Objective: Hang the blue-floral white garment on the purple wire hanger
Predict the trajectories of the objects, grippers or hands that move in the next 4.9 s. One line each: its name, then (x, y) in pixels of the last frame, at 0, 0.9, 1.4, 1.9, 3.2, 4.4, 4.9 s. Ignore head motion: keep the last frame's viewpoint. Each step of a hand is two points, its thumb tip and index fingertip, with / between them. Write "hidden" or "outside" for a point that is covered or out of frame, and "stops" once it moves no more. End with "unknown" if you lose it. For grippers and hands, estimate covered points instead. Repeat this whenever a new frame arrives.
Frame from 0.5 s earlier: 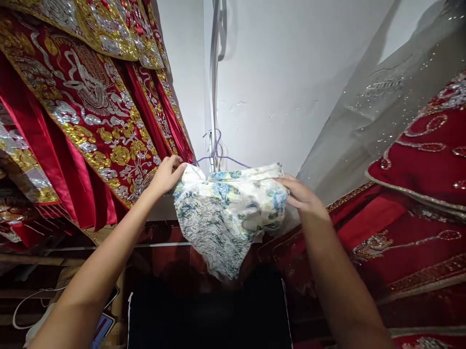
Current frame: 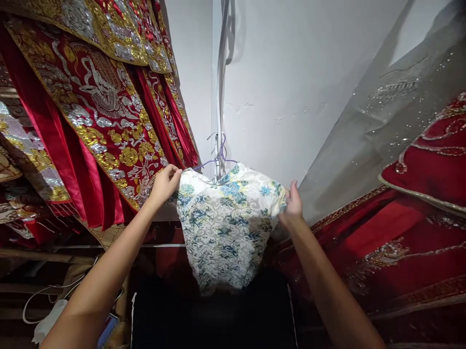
blue-floral white garment: (226, 223) (206, 247) (221, 222) (227, 214) (225, 219) (215, 223) (214, 208)
purple wire hanger: (219, 162) (197, 196) (207, 165) (215, 166) stops
left hand: (182, 170)/(183, 171) (195, 190)/(193, 197) (190, 187)/(173, 179) (203, 197)/(198, 194) (217, 241)/(215, 249) (212, 186)/(215, 185) (172, 199)/(173, 203)

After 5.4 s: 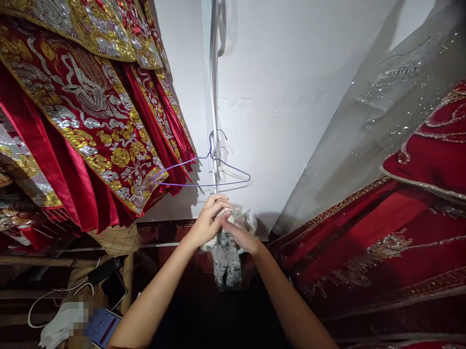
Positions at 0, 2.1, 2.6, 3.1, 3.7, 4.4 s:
blue-floral white garment: (228, 247) (228, 225) (223, 213) (227, 216) (207, 242) (226, 220)
purple wire hanger: (208, 167) (210, 159) (204, 149) (201, 165) (198, 189) (220, 162)
left hand: (228, 212)/(232, 208) (187, 172)/(189, 176) (195, 152)/(199, 156) (200, 150)/(201, 158) (193, 181)/(194, 178) (207, 220)/(206, 232)

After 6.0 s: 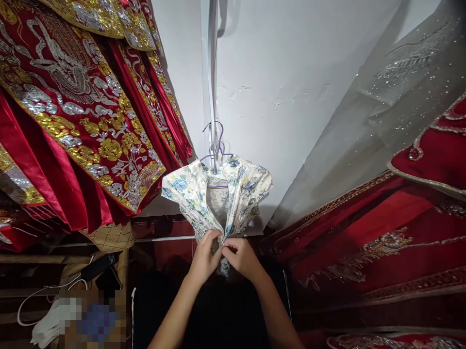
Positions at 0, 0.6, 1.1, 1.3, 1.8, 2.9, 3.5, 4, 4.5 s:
blue-floral white garment: (217, 206) (220, 203) (215, 201) (218, 208) (219, 220) (239, 213) (215, 237) (209, 265) (225, 251)
left hand: (222, 248)/(225, 235) (233, 248)/(242, 244) (229, 243)/(234, 241) (218, 209)/(219, 211) (219, 178)/(218, 178) (215, 200)/(210, 186) (188, 200)/(188, 201) (219, 231)/(217, 231) (213, 225)/(199, 203)
right hand: (226, 250)/(234, 256) (239, 248)/(246, 256) (230, 241)/(230, 242) (224, 248)/(227, 251) (230, 200)/(229, 183) (309, 217)/(303, 223) (246, 217)/(242, 219) (209, 215)/(204, 228) (231, 226)/(198, 209)

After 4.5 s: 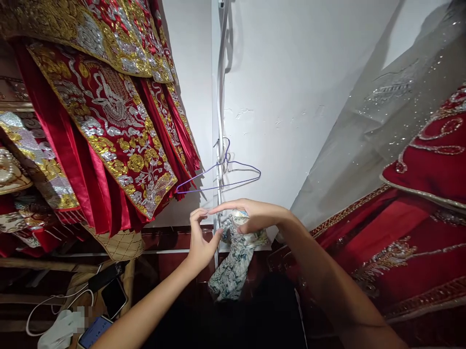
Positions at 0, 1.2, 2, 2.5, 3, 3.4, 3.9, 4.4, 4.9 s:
blue-floral white garment: (236, 254) (224, 229) (244, 229) (242, 227) (231, 227) (239, 220) (202, 268) (218, 223) (237, 217)
purple wire hanger: (223, 173) (223, 173) (234, 171) (226, 171) (224, 169) (239, 155) (205, 209) (205, 164) (223, 172)
left hand: (223, 231)/(210, 211) (192, 212)/(193, 215) (201, 190)/(201, 193) (193, 181)/(192, 178) (184, 179)/(177, 182) (210, 164)/(210, 157) (208, 204)/(209, 197) (207, 154)/(204, 161) (225, 166)/(218, 173)
right hand: (240, 231)/(210, 214) (264, 201)/(259, 196) (285, 193)/(293, 170) (279, 189)/(277, 192) unknown

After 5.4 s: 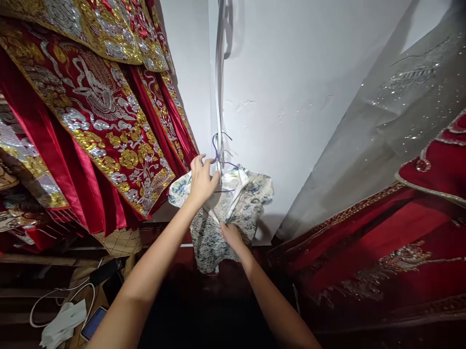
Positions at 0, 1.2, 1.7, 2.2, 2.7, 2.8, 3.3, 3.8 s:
blue-floral white garment: (222, 213) (229, 219) (215, 228) (210, 220) (223, 262) (222, 259) (218, 239) (212, 233)
purple wire hanger: (218, 167) (207, 175) stops
left hand: (218, 173)/(216, 168) (227, 245)/(226, 251) (217, 184)/(220, 185) (165, 205)/(166, 203) (223, 230)/(227, 231) (223, 228)/(227, 230) (197, 245)/(193, 251) (179, 203)/(185, 201)

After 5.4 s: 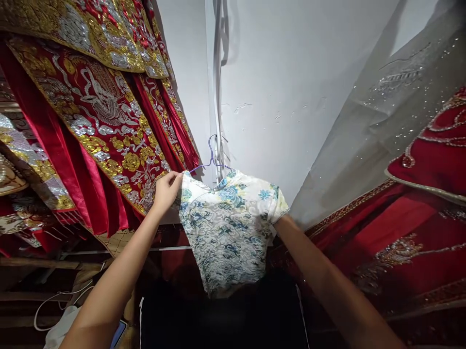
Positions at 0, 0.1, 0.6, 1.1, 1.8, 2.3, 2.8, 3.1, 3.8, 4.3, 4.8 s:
blue-floral white garment: (227, 228) (226, 227) (227, 215) (201, 256) (226, 224) (229, 219) (211, 207) (210, 212) (225, 213) (230, 220) (214, 214)
purple wire hanger: (214, 165) (215, 165) (191, 165) (193, 208) (223, 170) stops
left hand: (183, 177)/(185, 182) (182, 178)/(184, 182) (196, 166)/(202, 172) (188, 213)/(192, 220) (204, 215)/(192, 209) (210, 210)/(206, 213) (214, 241)/(215, 239) (209, 240)/(212, 235) (229, 250)/(229, 255) (227, 183)/(228, 183) (171, 206)/(172, 209)

